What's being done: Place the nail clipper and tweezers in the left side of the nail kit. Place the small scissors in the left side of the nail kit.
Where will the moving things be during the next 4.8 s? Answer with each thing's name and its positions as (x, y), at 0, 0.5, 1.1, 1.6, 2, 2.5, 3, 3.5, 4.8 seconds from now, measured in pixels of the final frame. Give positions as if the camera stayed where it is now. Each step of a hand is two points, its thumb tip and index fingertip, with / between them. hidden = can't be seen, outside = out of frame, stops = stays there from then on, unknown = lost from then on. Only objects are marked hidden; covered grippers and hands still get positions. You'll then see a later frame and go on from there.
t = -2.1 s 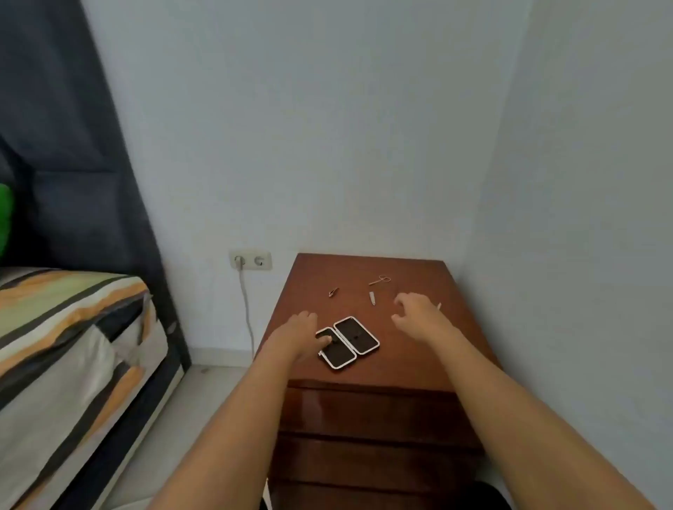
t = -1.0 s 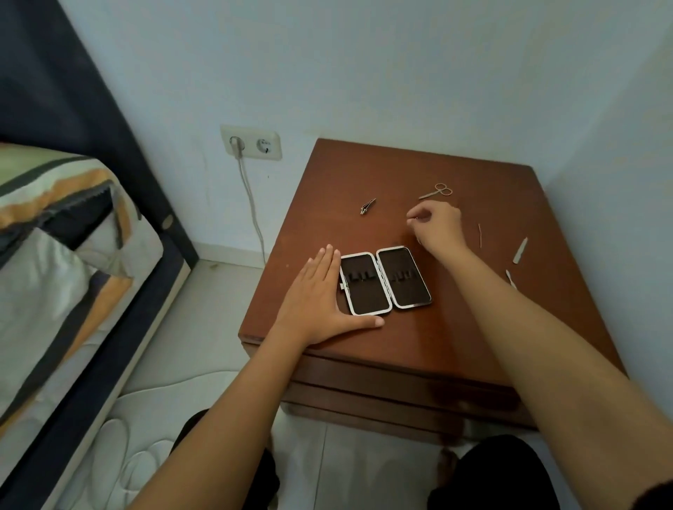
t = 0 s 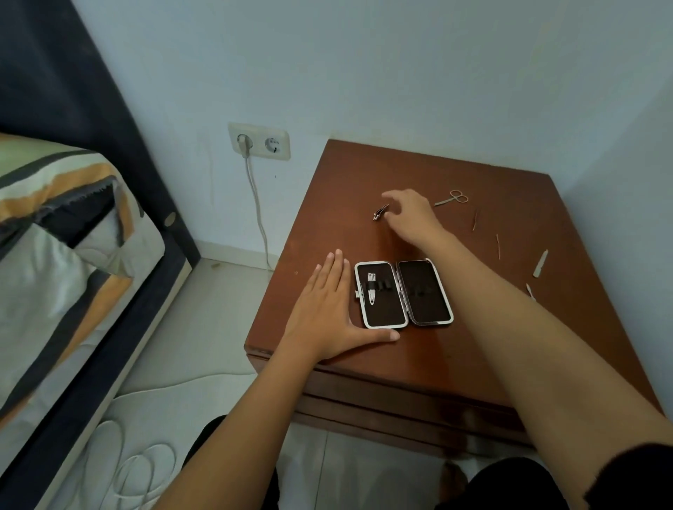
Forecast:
slanted silver nail clipper: (381, 212) (394, 228) (386, 264) (390, 288) stops
small silver scissors: (453, 198) (453, 198) (453, 198) (453, 198) (457, 196) (415, 219) (418, 222) (426, 222) (389, 311)
left hand: (397, 335)/(348, 251) (397, 335)/(354, 253) (396, 333)/(359, 255) (395, 332)/(358, 255) (395, 330)/(358, 252) (396, 331)/(359, 252) (396, 330)/(359, 251) (396, 329)/(359, 252) (377, 313)/(360, 261)
right hand: (389, 215)/(382, 199) (396, 226)/(392, 216) (383, 262)/(377, 251) (385, 278)/(377, 270) (416, 219)/(438, 195) (402, 237)/(403, 218) (426, 227)/(423, 226) (432, 226)/(434, 228) (404, 318)/(410, 331)

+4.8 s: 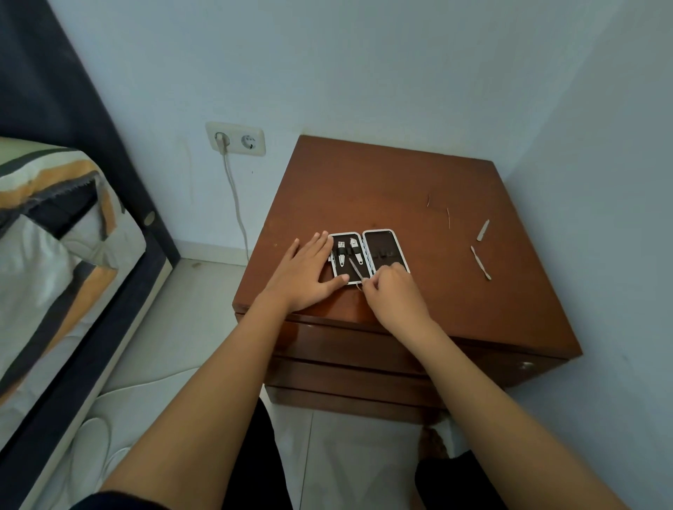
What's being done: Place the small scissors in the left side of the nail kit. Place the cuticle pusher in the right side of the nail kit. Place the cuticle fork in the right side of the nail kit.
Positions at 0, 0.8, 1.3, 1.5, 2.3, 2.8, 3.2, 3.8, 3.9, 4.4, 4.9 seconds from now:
small silver scissors: (357, 272) (352, 259) stops
slim metal tweezers: (429, 199) (429, 199) (429, 199) (421, 194) (380, 227) (370, 232) (376, 236) (386, 243) (387, 257) stops
flat pointed nail file: (483, 230) (483, 230) (483, 230) (483, 230) (483, 230) (483, 230) (483, 230) (483, 230) (483, 230) (488, 231) (494, 250)
left hand: (347, 273)/(331, 232) (348, 276)/(332, 234) (353, 274)/(333, 230) (356, 276)/(334, 229) stops
right hand: (369, 274)/(375, 286) (359, 286)/(356, 267) (422, 199)/(429, 185) (420, 195)/(423, 194) (383, 234)/(373, 204) (375, 233)/(361, 217) (376, 254)/(376, 227) (382, 273)/(381, 245) (400, 266)/(400, 237) (481, 244)/(477, 242) (500, 258)/(505, 263)

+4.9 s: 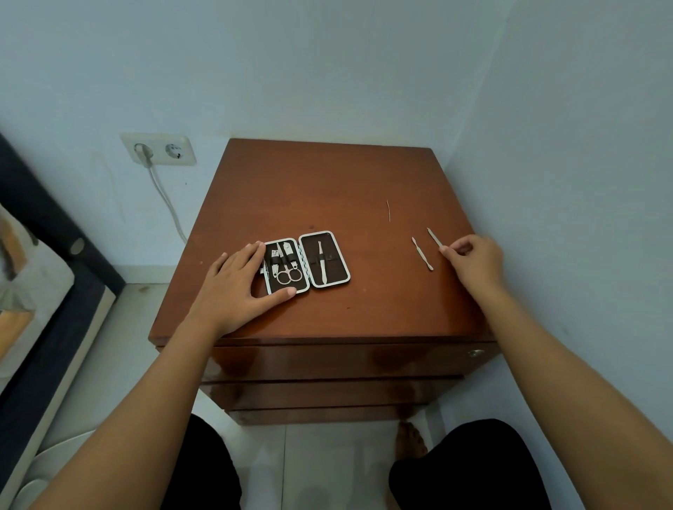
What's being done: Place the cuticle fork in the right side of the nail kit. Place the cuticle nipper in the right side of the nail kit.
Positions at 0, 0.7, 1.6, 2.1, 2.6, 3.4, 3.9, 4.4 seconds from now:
flat pointed nail file: (436, 239) (365, 231) (310, 261) (311, 264) stops
double-ended metal cuticle pusher: (422, 253) (422, 253) (422, 253) (422, 253) (422, 253) (414, 255) (411, 257) (344, 272)
right hand: (441, 246)/(447, 251) (375, 243)/(369, 238) (310, 282)/(314, 258) (316, 291)/(318, 270) (391, 263)/(388, 253) (425, 261)/(430, 264) (424, 261)/(426, 268) (357, 275)/(349, 276)

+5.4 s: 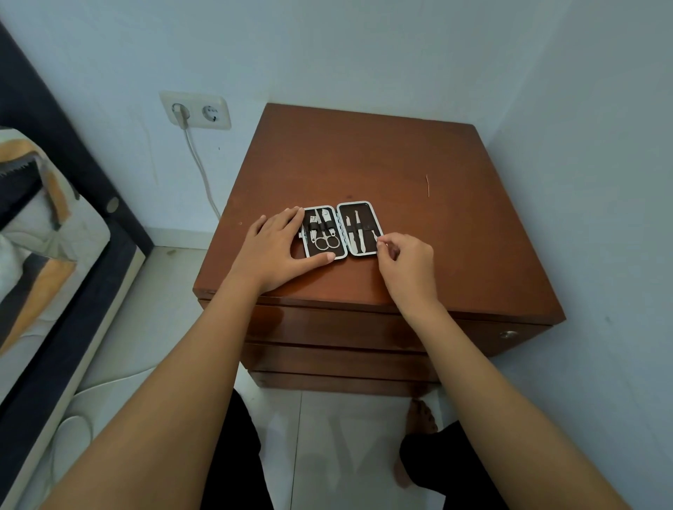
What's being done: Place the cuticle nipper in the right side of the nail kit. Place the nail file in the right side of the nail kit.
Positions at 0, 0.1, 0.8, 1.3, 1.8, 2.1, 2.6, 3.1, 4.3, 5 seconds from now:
thin metal pick: (428, 185) (428, 185) (428, 185) (417, 182) (381, 238) (373, 241) (370, 236) (366, 231) (367, 230) (366, 217)
right hand: (385, 238)/(378, 238) (378, 237)/(377, 230) (398, 218)/(400, 208) (429, 185)/(435, 190) (388, 245)/(383, 247) (381, 250)/(375, 248) (380, 245)/(374, 239) (374, 246)/(370, 237) (372, 250)/(370, 229) (387, 238)/(385, 240)

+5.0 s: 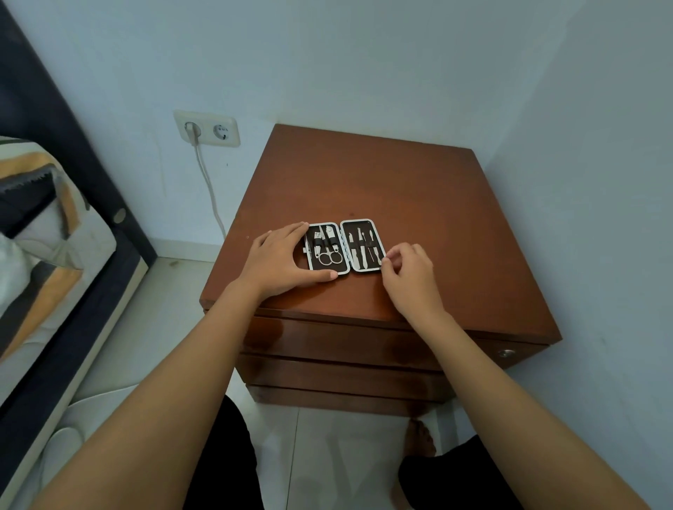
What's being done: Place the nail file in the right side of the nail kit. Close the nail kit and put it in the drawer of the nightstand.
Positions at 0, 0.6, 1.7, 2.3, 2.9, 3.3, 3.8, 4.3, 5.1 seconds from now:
checkered nail kit case: (345, 247) (362, 243) (361, 251) (361, 251) (361, 251) (361, 251) (361, 251) (345, 249) (339, 386)
wooden nightstand drawer: (368, 346) (368, 346) (368, 346) (367, 351) (367, 451) (368, 479) stops
left hand: (335, 272)/(309, 221) (335, 267)/(325, 239) (268, 250)/(261, 236) (215, 309)/(212, 300) (169, 434)/(168, 412) (162, 456)/(156, 434) (300, 290)/(268, 257) (306, 260)/(282, 228) (305, 260)/(281, 230)
right hand: (388, 255)/(386, 257) (408, 224)/(399, 220) (467, 285)/(470, 269) (535, 352)/(549, 342) (591, 472)/(595, 460) (611, 505)/(609, 486) (464, 328)/(469, 300) (333, 263)/(338, 221) (329, 409)/(324, 358)

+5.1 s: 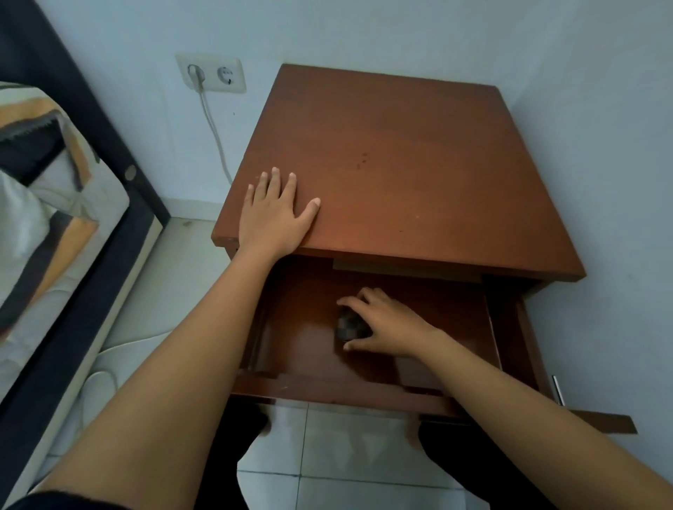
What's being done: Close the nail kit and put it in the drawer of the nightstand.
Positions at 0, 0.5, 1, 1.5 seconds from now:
checkered nail kit case: (352, 325) (369, 329) (387, 354) hidden
wooden nightstand drawer: (389, 402) (389, 402) (387, 395) (383, 316)
left hand: (316, 198)/(291, 169) (319, 240)/(299, 208) (378, 402)/(358, 309) (380, 307)/(354, 238)
right hand: (342, 345)/(337, 299) (370, 332)/(376, 303) (385, 414)/(408, 323) (384, 318)/(410, 245)

